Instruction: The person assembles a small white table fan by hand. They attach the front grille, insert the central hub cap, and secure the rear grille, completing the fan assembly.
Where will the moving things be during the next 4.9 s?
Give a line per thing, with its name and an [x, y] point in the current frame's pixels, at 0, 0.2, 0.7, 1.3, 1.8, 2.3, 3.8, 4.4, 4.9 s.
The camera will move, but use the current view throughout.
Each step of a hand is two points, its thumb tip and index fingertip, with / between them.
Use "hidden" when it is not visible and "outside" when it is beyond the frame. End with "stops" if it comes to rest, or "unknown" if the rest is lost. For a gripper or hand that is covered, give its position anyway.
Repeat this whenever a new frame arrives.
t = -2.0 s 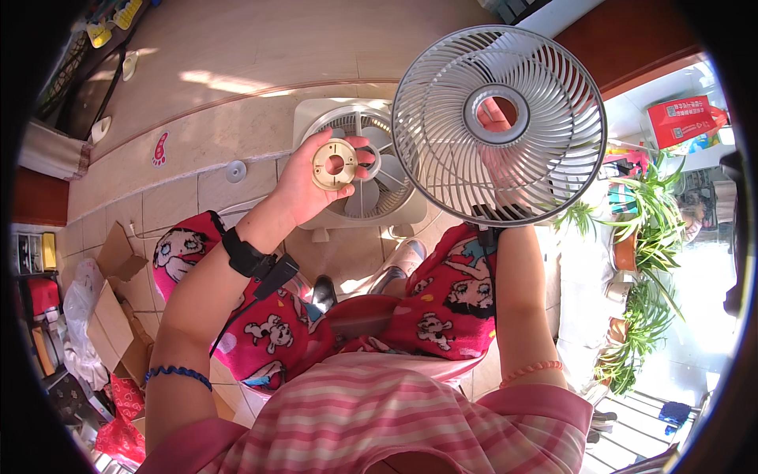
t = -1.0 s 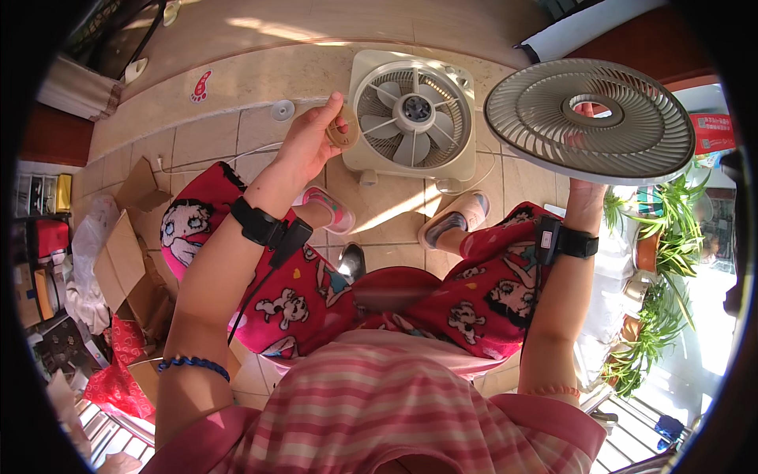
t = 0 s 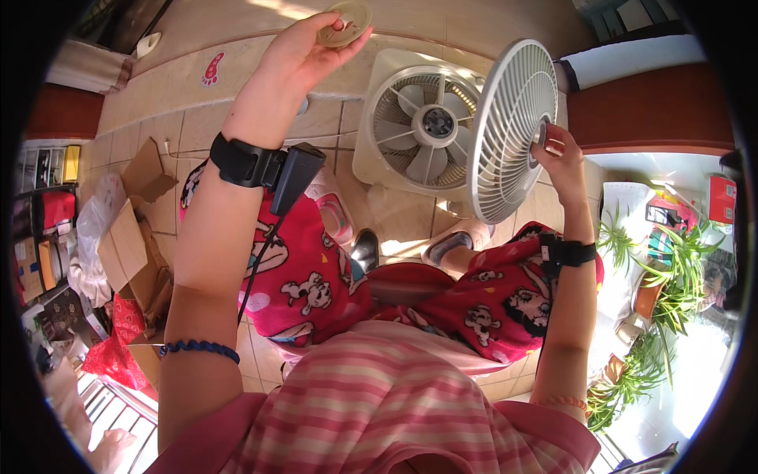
round grey spiral fan grille: [518, 132] [478, 134] [429, 138] [428, 135] [427, 135] [426, 135] [425, 136] [426, 136] [428, 129]
small cream plastic hub disc: [343, 24] [324, 1] hidden hidden hidden hidden hidden hidden [378, 19]
left hand: [332, 2]/[340, 0] outside outside outside outside outside outside outside [381, 4]/[387, 6]
right hand: [531, 145]/[543, 127] [485, 146]/[501, 118] [430, 151]/[440, 124] [425, 145]/[436, 119] [427, 147]/[436, 120] [427, 147]/[436, 117] [432, 151]/[440, 117] [425, 150]/[440, 115] [431, 152]/[438, 118]

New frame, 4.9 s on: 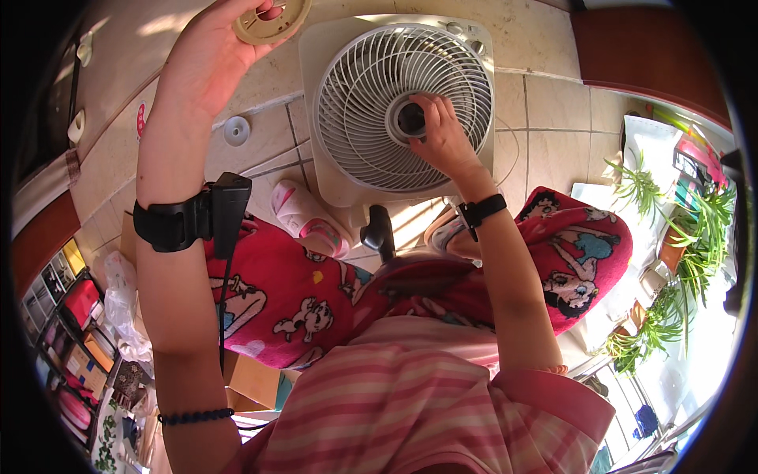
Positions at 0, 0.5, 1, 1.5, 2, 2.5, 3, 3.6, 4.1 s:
round grey spiral fan grille: [406, 111] [533, 152] [536, 175] [545, 174] [443, 125] [412, 107] stops
small cream plastic hub disc: [271, 13] [319, 67] [411, 240] [396, 210] [255, 55] [270, 48] [277, 45] [280, 45] [292, 42]
left hand: outside [344, 27]/[343, 51] [455, 209]/[501, 199] [444, 147]/[481, 121] outside outside outside outside outside
right hand: [418, 136]/[416, 97] [516, 168]/[532, 113] [540, 161]/[523, 114] [542, 160]/[528, 117] [454, 139]/[473, 101] [410, 120]/[425, 85] stops

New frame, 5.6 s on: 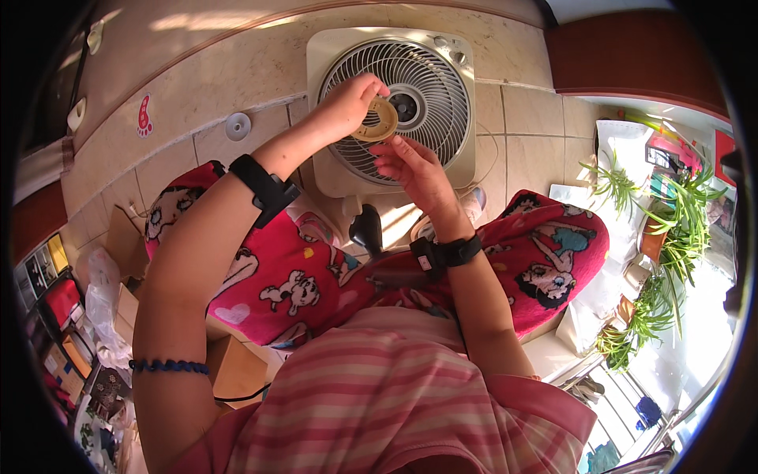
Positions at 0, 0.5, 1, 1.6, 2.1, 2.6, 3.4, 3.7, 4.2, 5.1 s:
small cream plastic hub disc: [373, 118] [389, 134] [404, 110] [402, 110] [402, 110] [401, 111] [419, 117] [405, 110] stops
left hand: [376, 83]/[383, 93] [379, 111]/[381, 109] [349, 153]/[348, 148] [347, 148]/[345, 144] [345, 146]/[345, 144] [345, 147]/[344, 143] [346, 142]/[348, 141] [344, 145]/[345, 143] [346, 141]/[347, 140] [346, 136]/[346, 131]
right hand: [399, 142]/[385, 139] [408, 135]/[403, 132] [417, 110]/[423, 110] [413, 112]/[423, 112] [412, 112]/[423, 111] [401, 116]/[418, 104] [410, 128]/[430, 102] [398, 124]/[412, 95] stops

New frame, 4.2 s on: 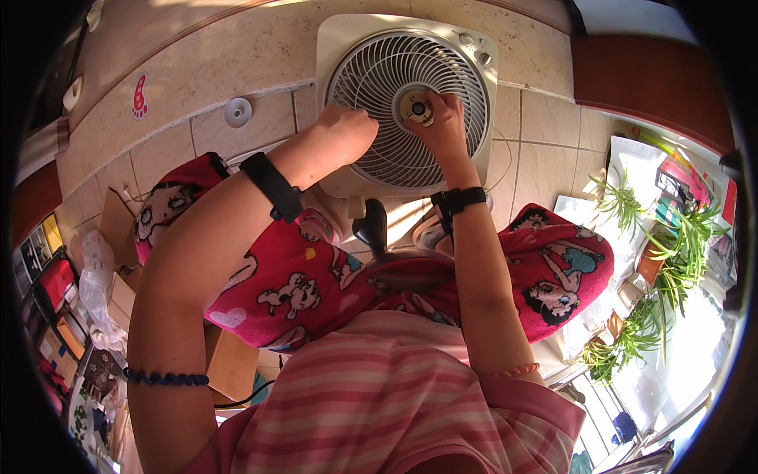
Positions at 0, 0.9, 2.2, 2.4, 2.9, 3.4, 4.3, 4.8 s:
round grey spiral fan grille: [409, 109] [409, 109] [414, 104] [414, 105] [417, 104] [421, 101] [615, 155] [605, 149]
small cream plastic hub disc: [418, 108] [421, 105] [276, 27] [266, 26] [217, 38] [253, 29] [408, 95] [401, 97]
left hand: [357, 135]/[358, 134] [357, 130]/[357, 125] outside outside outside outside [413, 116]/[425, 82] [408, 118]/[411, 82]
right hand: [409, 124]/[427, 92] [412, 119]/[430, 89] [427, 110]/[436, 97] [401, 128]/[418, 109] [403, 131]/[417, 111] [420, 126]/[433, 107] [635, 148]/[619, 132] [629, 150]/[614, 126]

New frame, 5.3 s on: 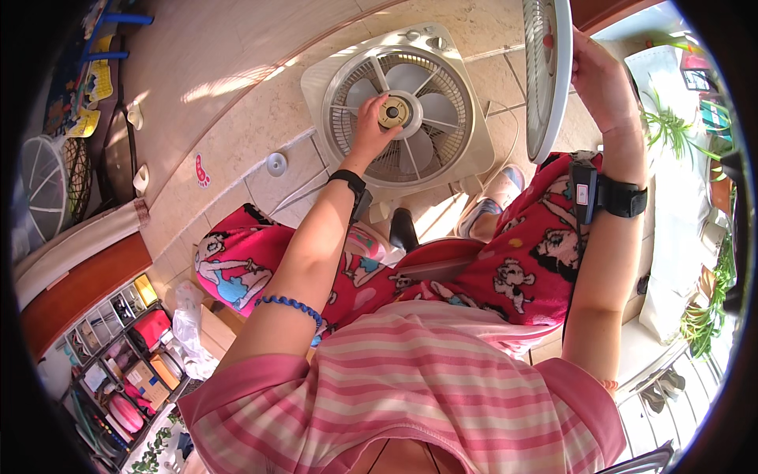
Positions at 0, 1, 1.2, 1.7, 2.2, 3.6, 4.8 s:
round grey spiral fan grille: [547, 53] [537, 53] [535, 54] [509, 53] [472, 83] [429, 96] [433, 110]
small cream plastic hub disc: [392, 113] [395, 112] [394, 112] [388, 114] [388, 114] hidden [267, 84]
left hand: [399, 129]/[386, 96] [402, 130]/[388, 93] [400, 126]/[385, 91] [336, 137]/[359, 143] [208, 453]/outside [342, 131]/[358, 126] [265, 91]/[255, 93]
right hand: [580, 35]/[551, 26] [565, 29]/[540, 31] [561, 27]/[538, 29] [532, 37]/[523, 38] [487, 87]/[492, 75] [435, 134]/[437, 111] [431, 135]/[442, 116]

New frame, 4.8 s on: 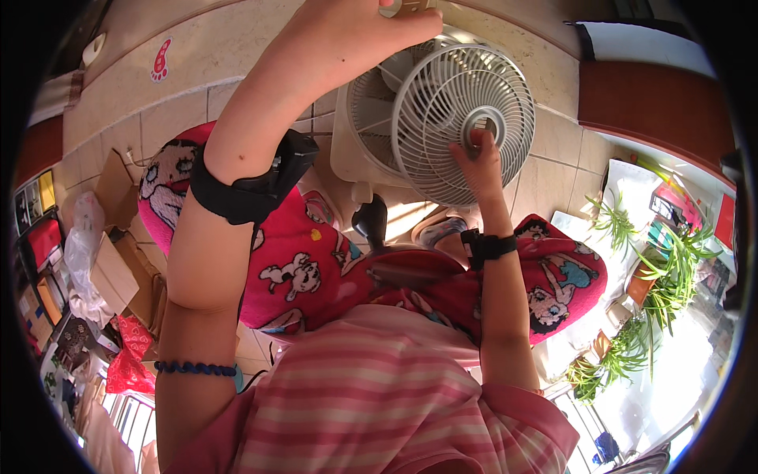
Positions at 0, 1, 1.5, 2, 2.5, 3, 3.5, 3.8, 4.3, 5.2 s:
round grey spiral fan grille: [468, 124] [422, 111] [426, 105] [426, 107] [425, 108] [426, 109] [425, 108] [429, 109] [427, 109] [435, 115]
small cream plastic hub disc: [406, 6] [401, 36] [407, 34] [410, 34] [416, 36] [414, 38] [412, 39] [412, 40] [415, 37] hidden
left hand: [432, 18]/[395, 5] [407, 59]/[378, 20] [407, 61]/[380, 20] [418, 58]/[386, 15] [410, 53]/[387, 14] [407, 53]/[383, 16] [406, 50]/[383, 18] [404, 53]/[382, 22] [405, 50]/[382, 16] [414, 49]/[390, 12]
right hand: [454, 144]/[472, 134] [422, 125]/[443, 94] [427, 119]/[444, 88] [425, 121]/[445, 94] [427, 123]/[443, 96] [429, 127]/[443, 97] [427, 123]/[443, 95] [432, 126]/[444, 95] stops

